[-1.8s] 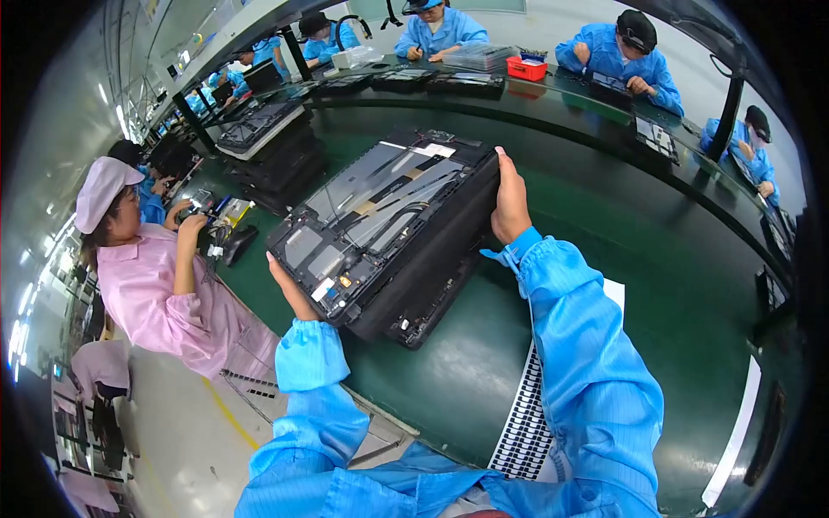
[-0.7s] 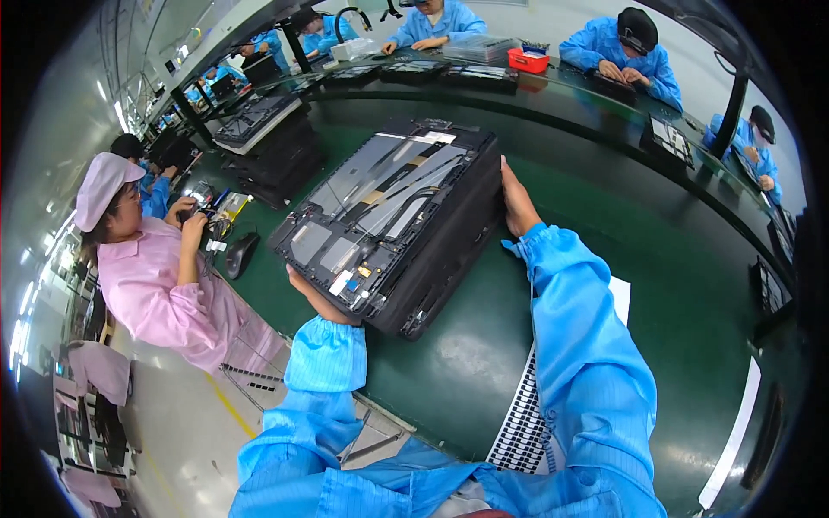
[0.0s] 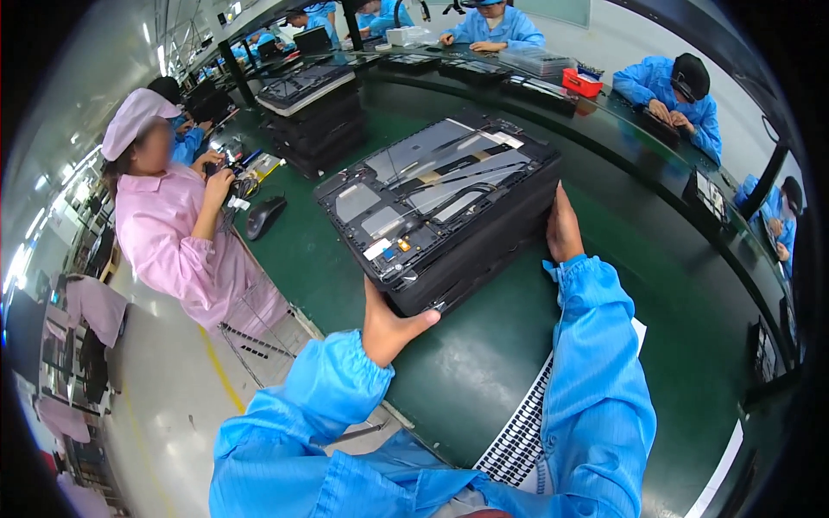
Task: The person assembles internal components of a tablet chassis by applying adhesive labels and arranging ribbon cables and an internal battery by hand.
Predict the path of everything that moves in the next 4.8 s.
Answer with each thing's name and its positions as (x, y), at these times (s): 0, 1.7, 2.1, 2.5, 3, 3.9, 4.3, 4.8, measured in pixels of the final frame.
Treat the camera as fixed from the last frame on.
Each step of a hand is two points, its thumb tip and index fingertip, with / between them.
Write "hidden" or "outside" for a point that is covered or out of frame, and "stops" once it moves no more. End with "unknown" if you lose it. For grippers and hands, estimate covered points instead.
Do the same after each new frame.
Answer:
stack of black tablet chassis with foam pads: (440, 214) (514, 134) (507, 130) (493, 120) stops
full sheet of black adhesive labels: (525, 427) (525, 427) (525, 427) (525, 427) (554, 372) (543, 339) (527, 335) (537, 329)
white backing sheet with a few black labels: (589, 421) (589, 421) (589, 421) (589, 421) (589, 421) (582, 389) (581, 379) (590, 401)
black tablet chassis with silver interior: hidden (747, 330) (747, 330) (747, 330) (747, 330) (747, 330) (747, 330) (730, 314)
left hand: (437, 314)/(391, 258) (470, 136)/(460, 120) (461, 116)/(444, 112) (506, 172)/(472, 133) (532, 399)/(580, 368) (551, 392)/(598, 352) (570, 365)/(603, 337) (705, 294)/(695, 264)
right hand: (558, 179)/(537, 177) (547, 196)/(568, 176) (527, 195)/(562, 170) (541, 257)/(529, 207) (560, 488)/(582, 462) (541, 440)/(568, 401) (697, 351)/(698, 352) (741, 345)/(742, 360)

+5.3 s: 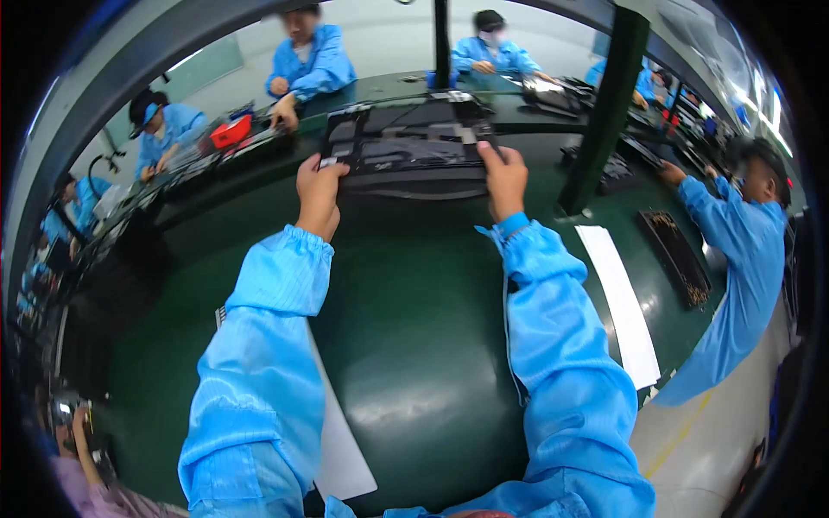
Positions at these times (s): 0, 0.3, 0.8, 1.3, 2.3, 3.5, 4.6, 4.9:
black tablet chassis with silver interior: (408, 142) (385, 184) (349, 422) (383, 403) (412, 382) (378, 396) (408, 389) (408, 390)
left hand: (348, 168)/(324, 153) (315, 239)/(308, 198) (318, 449)/(293, 384) (356, 476)/(288, 376) (324, 439)/(324, 407) (309, 426)/(304, 384) (378, 491)/(390, 473) (376, 486)/(394, 477)
right hand: (482, 142)/(491, 147) (531, 156)/(511, 150) (530, 488)/(535, 362) (535, 444)/(558, 359) (507, 358)/(505, 338) (433, 398)/(435, 397) (440, 455)/(442, 449) (439, 457)/(441, 450)

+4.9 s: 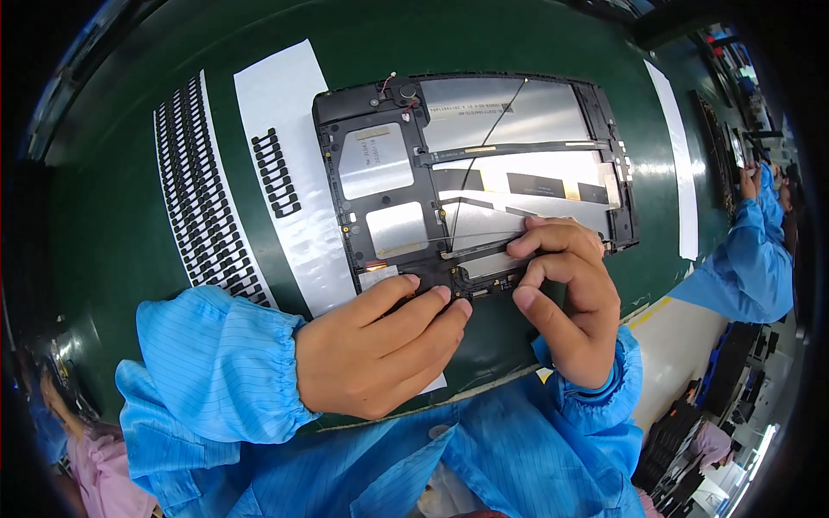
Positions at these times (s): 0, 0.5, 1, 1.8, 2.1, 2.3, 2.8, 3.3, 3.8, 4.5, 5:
black tablet chassis with silver interior: (477, 185) (476, 180) (477, 181) (502, 183) (502, 183) (502, 183) (496, 187) (497, 168) (500, 165) (502, 161) (504, 158)
left hand: (422, 346)/(450, 330) (441, 336)/(457, 316) (441, 334)/(452, 321) (346, 299)/(365, 250) (322, 254)/(303, 183) (316, 253)/(295, 179) (324, 300)/(352, 207) (470, 318)/(513, 291) (472, 320)/(500, 297) (528, 300)/(547, 279) (522, 304)/(538, 282)
right hand: (519, 298)/(528, 288) (534, 296)/(542, 284) (523, 304)/(529, 287) (473, 224)/(465, 208) (299, 141)/(310, 132) (289, 129)/(303, 120) (651, 260)/(646, 255) (604, 263)/(607, 260) (600, 266)/(601, 258) (595, 269)/(602, 258) (591, 275)/(600, 257)

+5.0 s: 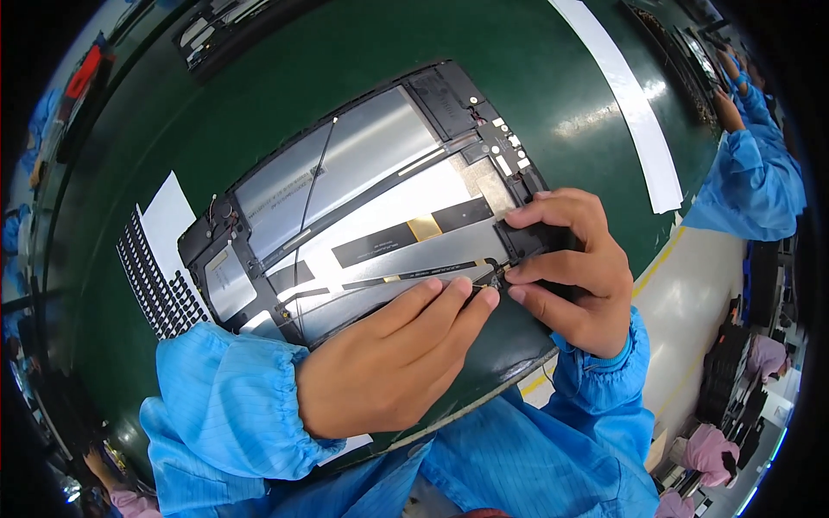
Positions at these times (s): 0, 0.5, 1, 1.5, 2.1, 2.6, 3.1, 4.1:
black tablet chassis with silver interior: (363, 214) (367, 212) (359, 226) (375, 225) (149, 288) (139, 370) (131, 394) (131, 394)
left hand: (436, 353)/(448, 327) (445, 352)/(462, 327) (387, 378)/(447, 339) (300, 385)/(228, 317) (168, 444)/(117, 363) (171, 438)/(155, 431) (170, 369)/(127, 333) (93, 316)/(58, 294)
right hand: (521, 295)/(520, 276) (523, 292)/(525, 281) (526, 268)/(527, 250) (538, 225)/(546, 178) (375, 42)/outside (243, 171)/(234, 151) (278, 144)/(275, 138) (265, 41)/(265, 44)

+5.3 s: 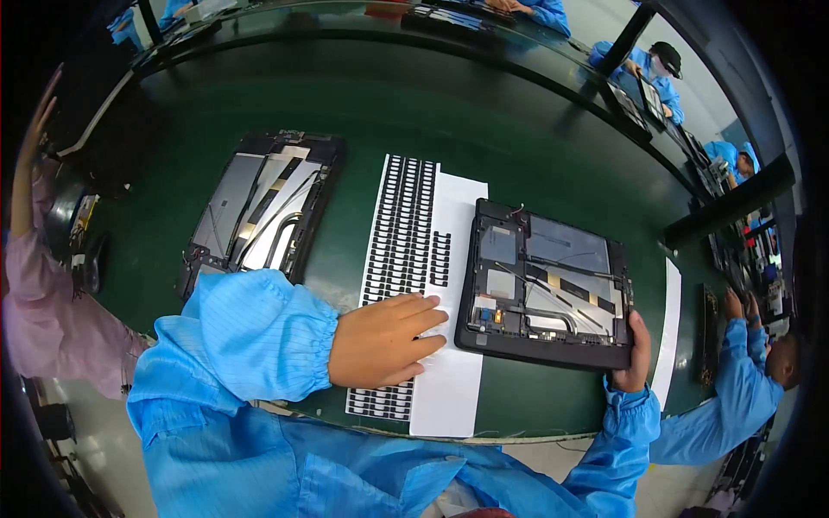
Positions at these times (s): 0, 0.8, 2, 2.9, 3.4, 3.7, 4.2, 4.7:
left hand: (413, 369)/(440, 344) (423, 377)/(446, 326) (459, 385)/(497, 364) (490, 382)/(510, 369) (492, 383)/(509, 372) (499, 383)/(515, 368) (457, 389)/(494, 361) (413, 349)/(438, 310)
right hand: (637, 315)/(624, 307) (458, 240)/(458, 232) (548, 352)/(554, 345) (553, 363)/(564, 349) (546, 366)/(553, 352) (543, 368)/(551, 348) (541, 332)/(547, 325) (449, 239)/(450, 235)

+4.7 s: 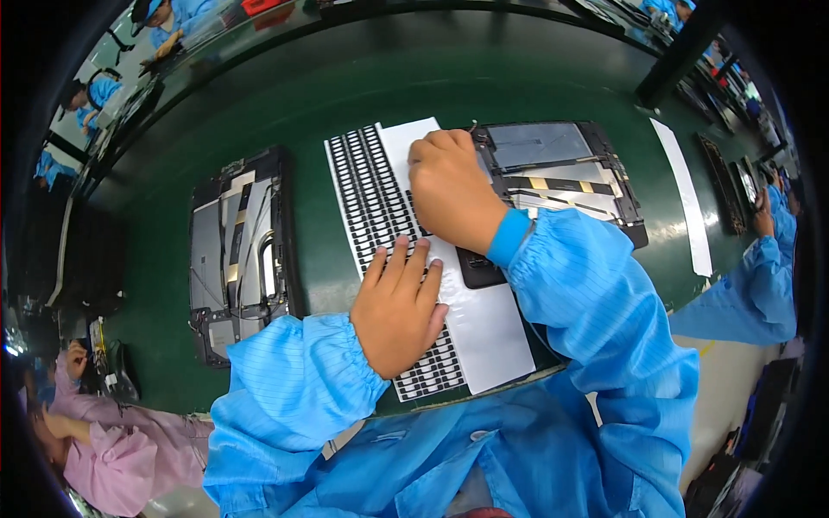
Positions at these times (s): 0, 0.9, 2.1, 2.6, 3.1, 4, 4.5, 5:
black tablet chassis on a foam pad: (551, 194) (565, 194) (571, 195) (556, 188) (552, 188) (555, 184) (554, 181) (547, 182)
left hand: (433, 311)/(438, 263) (507, 297)/(538, 240) (502, 280)/(539, 245) (550, 306)/(560, 287) (558, 313)/(563, 296) (569, 286)/(591, 260) (576, 286)/(592, 264) (586, 285)/(595, 267)
right hand: (418, 189)/(418, 184) (656, 232)/(647, 224) (664, 240)/(656, 228) (624, 241)/(623, 238) (622, 241)/(624, 234) (626, 247)/(631, 235) (619, 248)/(623, 236) (618, 251)/(621, 234)

